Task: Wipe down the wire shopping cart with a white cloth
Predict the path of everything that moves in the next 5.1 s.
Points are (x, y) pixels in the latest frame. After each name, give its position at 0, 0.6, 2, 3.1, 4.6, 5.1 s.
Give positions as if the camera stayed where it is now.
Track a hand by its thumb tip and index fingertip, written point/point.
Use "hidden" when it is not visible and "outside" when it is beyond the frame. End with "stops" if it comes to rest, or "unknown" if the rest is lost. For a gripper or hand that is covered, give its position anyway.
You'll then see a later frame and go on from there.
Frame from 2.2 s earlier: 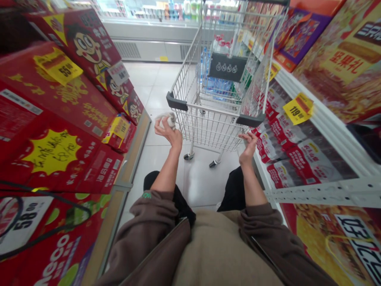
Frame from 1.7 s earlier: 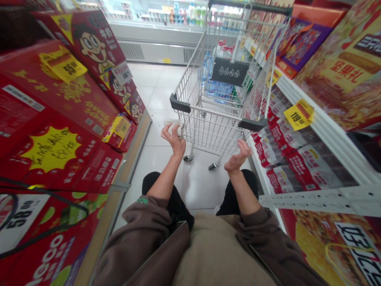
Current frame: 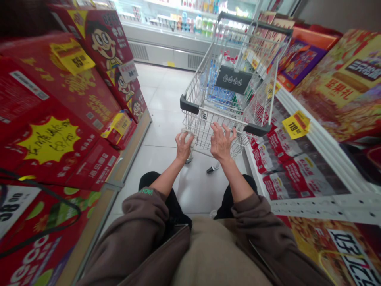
wire shopping cart: (231, 91) (229, 95) (228, 95) (228, 95) (240, 95) (240, 97)
white cloth: (188, 138) (191, 134) (195, 137) (205, 141) (230, 144) (240, 145)
left hand: (188, 143)/(193, 136) (192, 137)/(196, 134) (197, 142)/(201, 137) (205, 145)/(210, 141) (232, 151)/(238, 149) (243, 155)/(247, 154)
right hand: (212, 136)/(210, 125) (219, 128)/(211, 122) (217, 126)/(209, 123) (215, 131)/(207, 126) (269, 137)/(258, 123) (274, 145)/(262, 130)

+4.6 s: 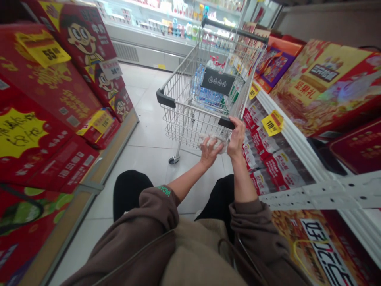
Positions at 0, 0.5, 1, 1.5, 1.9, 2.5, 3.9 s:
white cloth: (211, 142) (220, 144) (217, 143) (211, 149) (205, 151) (194, 143) (183, 121)
left hand: (213, 149)/(219, 147) (223, 153)/(227, 152) (218, 152)/(224, 151) (216, 154)/(220, 154) (209, 153)/(214, 153) (195, 147)/(203, 145) (183, 128)/(185, 118)
right hand: (238, 131)/(229, 119) (242, 139)/(233, 125) (235, 143)/(226, 136) (235, 142)/(225, 136) (234, 143)/(224, 138) (223, 147)/(223, 134) (211, 119)/(215, 116)

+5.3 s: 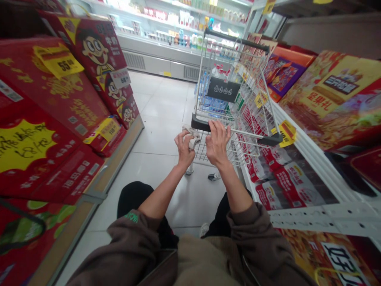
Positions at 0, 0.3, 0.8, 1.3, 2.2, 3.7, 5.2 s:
wire shopping cart: (229, 105) (226, 105) (226, 105) (225, 108) (227, 108) (235, 112) (216, 117)
white cloth: (190, 138) (190, 138) (191, 137) (193, 150) (191, 156) (206, 136) (206, 128)
left hand: (192, 142)/(193, 136) (192, 141)/(194, 135) (189, 143)/(191, 137) (192, 152)/(194, 147) (195, 156)/(194, 152) (196, 141)/(216, 137) (206, 145)/(210, 122)
right hand: (207, 136)/(208, 120) (208, 136)/(208, 121) (203, 155)/(203, 143) (209, 155)/(213, 142) (210, 164)/(210, 153) (221, 133)/(220, 141) (248, 156)/(241, 162)

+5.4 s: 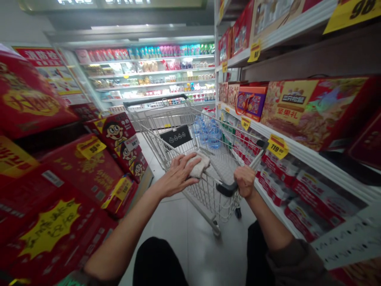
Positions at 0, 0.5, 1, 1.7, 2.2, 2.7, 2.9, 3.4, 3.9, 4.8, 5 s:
wire shopping cart: (199, 155) (193, 153) (192, 154) (191, 150) (194, 149) (189, 149) (186, 150) (187, 152) (186, 153) (184, 161) (188, 161)
white cloth: (199, 165) (218, 179) (195, 159) (238, 172) (224, 160) (209, 152) (204, 149) (227, 153) (170, 145) (190, 154) (168, 159)
left hand: (198, 183)/(202, 160) (215, 180)/(221, 173) (200, 166)/(199, 158) (236, 177)/(237, 170) (226, 165)/(225, 160) unknown
right hand: (239, 177)/(238, 185) (240, 174)/(239, 182) (240, 166)/(243, 176) (255, 167)/(244, 171) (267, 163)/(256, 168) (259, 154)/(255, 162) (240, 154)/(242, 159) (246, 155)/(243, 158) (253, 152)/(250, 156) (201, 161)/(199, 153) (207, 161)/(205, 153)

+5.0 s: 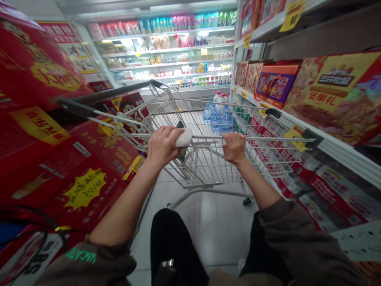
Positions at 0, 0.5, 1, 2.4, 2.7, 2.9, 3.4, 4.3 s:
wire shopping cart: (202, 143) (212, 143) (212, 141) (213, 143) (213, 144) (211, 141) (208, 143) (209, 138)
white cloth: (183, 139) (146, 129) (159, 127) (163, 143) (178, 151) (170, 146) (177, 148) (193, 149)
left hand: (185, 143)/(186, 132) (150, 132)/(145, 117) (157, 134)/(156, 122) (163, 150)/(164, 141) (174, 154)/(177, 145) (171, 152)/(172, 142) (177, 155)/(177, 146) (189, 150)/(196, 146)
right hand: (222, 144)/(219, 137) (217, 139)/(217, 136) (217, 134)/(218, 132) (185, 128)/(181, 131) (180, 128)/(174, 126) (180, 127)/(173, 126) (181, 121)/(176, 124) (199, 121)/(197, 131)

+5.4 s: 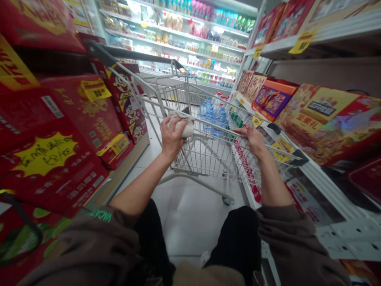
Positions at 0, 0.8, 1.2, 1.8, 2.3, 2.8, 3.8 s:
white cloth: (185, 127) (193, 131) (217, 141) (219, 151) (218, 159) (215, 167) (204, 178)
left hand: (185, 131)/(191, 124) (197, 139)/(202, 131) (214, 146)/(220, 140) (223, 144)/(220, 142) (212, 148)/(219, 149) (211, 156)/(215, 156) (202, 164)/(207, 164)
right hand: (246, 126)/(229, 133) (256, 134)/(238, 140) (257, 141)/(239, 142) (251, 147)/(248, 142) (217, 180)/(220, 159) (219, 179)/(223, 172) (210, 188)/(211, 177)

